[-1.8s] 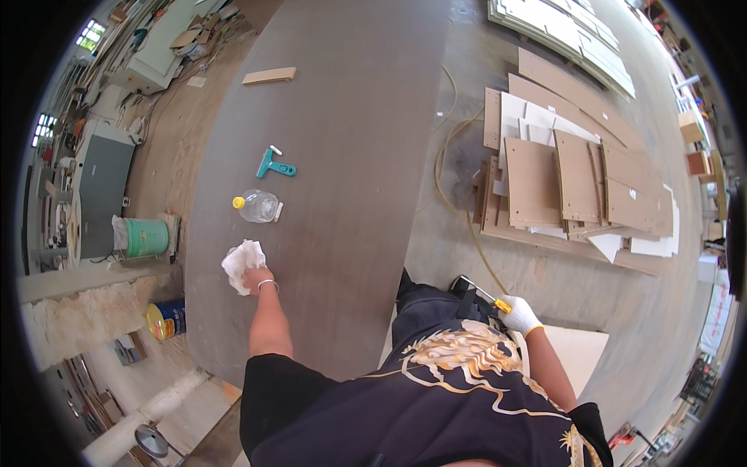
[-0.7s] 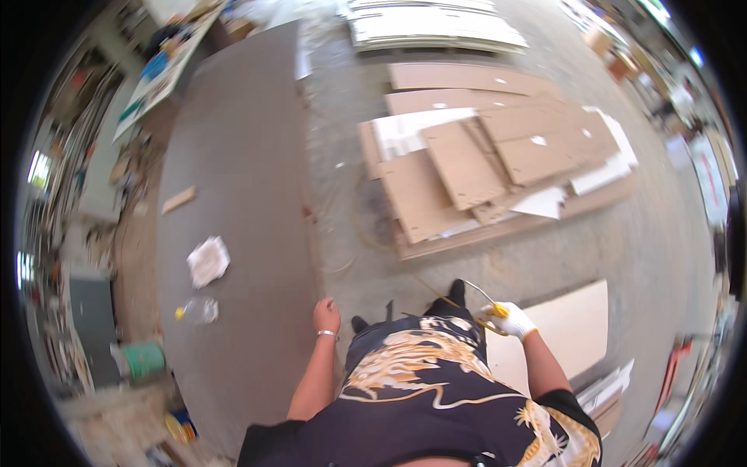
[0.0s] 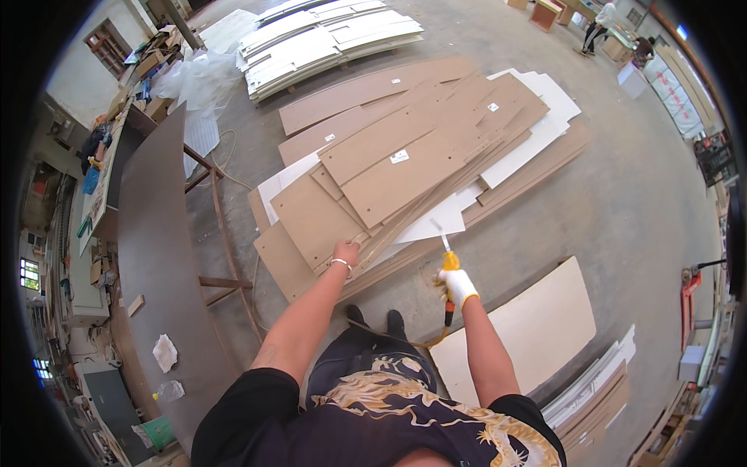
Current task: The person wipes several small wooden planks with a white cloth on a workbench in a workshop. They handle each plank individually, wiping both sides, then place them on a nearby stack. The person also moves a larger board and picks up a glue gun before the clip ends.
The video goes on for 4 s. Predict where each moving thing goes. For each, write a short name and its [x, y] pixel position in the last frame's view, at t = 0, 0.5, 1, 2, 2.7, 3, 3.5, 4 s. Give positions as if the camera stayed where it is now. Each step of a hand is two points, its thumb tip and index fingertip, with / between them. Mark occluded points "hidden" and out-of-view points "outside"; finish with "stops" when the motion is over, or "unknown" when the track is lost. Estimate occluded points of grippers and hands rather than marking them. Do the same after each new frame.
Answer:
yellow air blow gun with hose: [451, 262] [438, 288] [456, 279] [454, 282] [449, 294] [364, 340] [324, 362] [343, 357]
small brown wooden panel: [389, 167] [395, 167] [358, 181] [386, 183] [314, 257] [248, 344] [247, 433] [234, 424]
left hand: [359, 241]/[355, 242] [384, 221]/[371, 233] [345, 225]/[345, 225] [352, 216]/[357, 213] [327, 294]/[316, 284] [282, 376]/[270, 369] [288, 454]/[282, 451] [279, 456]/[276, 459]
right hand: [434, 277]/[433, 281] [433, 298]/[435, 303] [443, 287]/[447, 292] [439, 297]/[438, 299] [440, 306]/[439, 306] [361, 344]/[364, 334] [327, 372]/[330, 364] [346, 364]/[345, 360]

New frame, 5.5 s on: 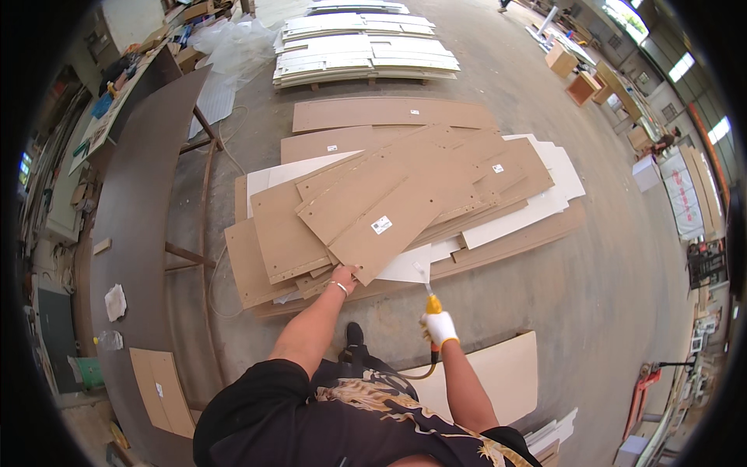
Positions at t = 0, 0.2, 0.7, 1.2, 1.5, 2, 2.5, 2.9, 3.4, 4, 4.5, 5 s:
yellow air blow gun with hose: [433, 305] [441, 280] [389, 320] [336, 335] [291, 347] [306, 350] [423, 310] [395, 326] [401, 301] [373, 304] [286, 360] [280, 350]
small brown wooden panel: [368, 216] [357, 242] [317, 270] [206, 341] [166, 385] [167, 394] [162, 395] [162, 395] [162, 395] [162, 395] [162, 395] hidden
small brown wooden panel: hidden [390, 186] [390, 186] [390, 186] [390, 186] [390, 186] [390, 186] [360, 218] [350, 259] [293, 266] [172, 366] [162, 399]
left hand: [356, 264]/[354, 261] [342, 281]/[346, 282] [307, 304]/[311, 298] [226, 379]/[229, 370] [193, 421]/[194, 416] [190, 433]/[191, 434] [308, 280]/[309, 282] [332, 261]/[338, 270] [323, 287]/[325, 286] [285, 299]/[288, 295] [203, 403]/[204, 395] [181, 435]/[188, 434]
right hand: [423, 317]/[425, 322] [436, 297]/[438, 300] [394, 326]/[399, 325] [332, 348]/[329, 347] [292, 357]/[293, 355] [301, 359]/[304, 357] [402, 318]/[402, 321] [389, 331]/[394, 336] [409, 307]/[410, 312] [382, 309]/[386, 311] [287, 369]/[291, 364] [280, 360]/[284, 356]

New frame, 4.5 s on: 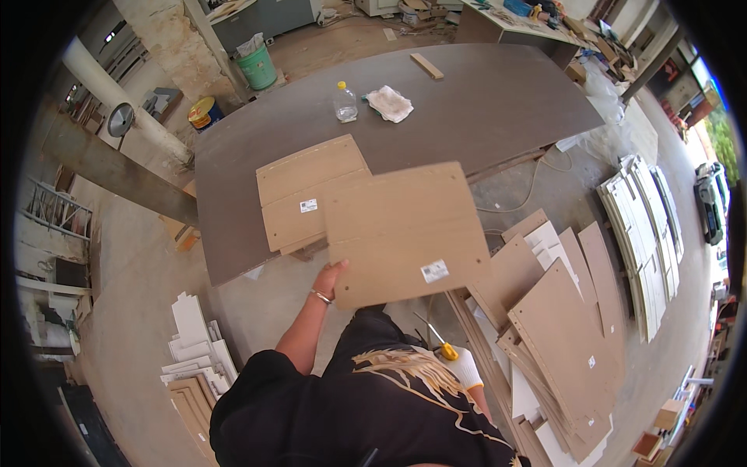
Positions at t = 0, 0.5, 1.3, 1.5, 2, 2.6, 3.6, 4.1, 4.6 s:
yellow air blow gun with hose: [448, 351] [454, 342] [469, 411] [482, 407] [540, 432] [485, 375] [517, 427] [528, 392] [469, 262]
small brown wooden panel: [405, 236] [313, 196] [311, 179] stops
large wide brown board: [572, 344] [572, 344] [569, 346] [564, 350] [540, 355] [533, 348] [534, 340] [481, 313] [342, 215]
left hand: [345, 261]/[352, 257] [262, 215]/[264, 220] [506, 297]/[493, 282] [492, 307]/[477, 291] [438, 303]/[426, 309] [442, 299]/[438, 305] [431, 274]/[409, 280] [372, 284]/[361, 297] [234, 267]/[242, 280]
right hand: [442, 356]/[443, 355] [447, 346]/[447, 346] [463, 412]/[457, 412] [477, 413]/[470, 413] [529, 430]/[528, 430] [481, 385]/[479, 389] [517, 416]/[516, 413] [528, 378]/[526, 376] [451, 252]/[452, 256]

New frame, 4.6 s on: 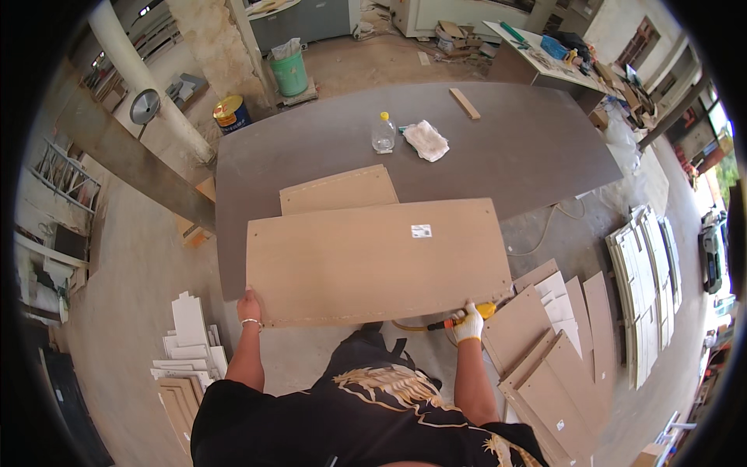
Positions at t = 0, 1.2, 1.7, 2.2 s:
yellow air blow gun with hose: [484, 311] [466, 425] [479, 447] [472, 428]
large wide brown board: [379, 262] [378, 218] [417, 242] [417, 242]
long narrow brown plank: [558, 406] [558, 406] [528, 392] [514, 391]
left hand: [249, 284]/[254, 297] [343, 248]/[341, 221] [505, 361]/[493, 353] [488, 383]/[476, 372]
right hand: [468, 299]/[469, 303] [459, 424]/[458, 419] [476, 441]/[469, 440] [472, 435]/[464, 435]

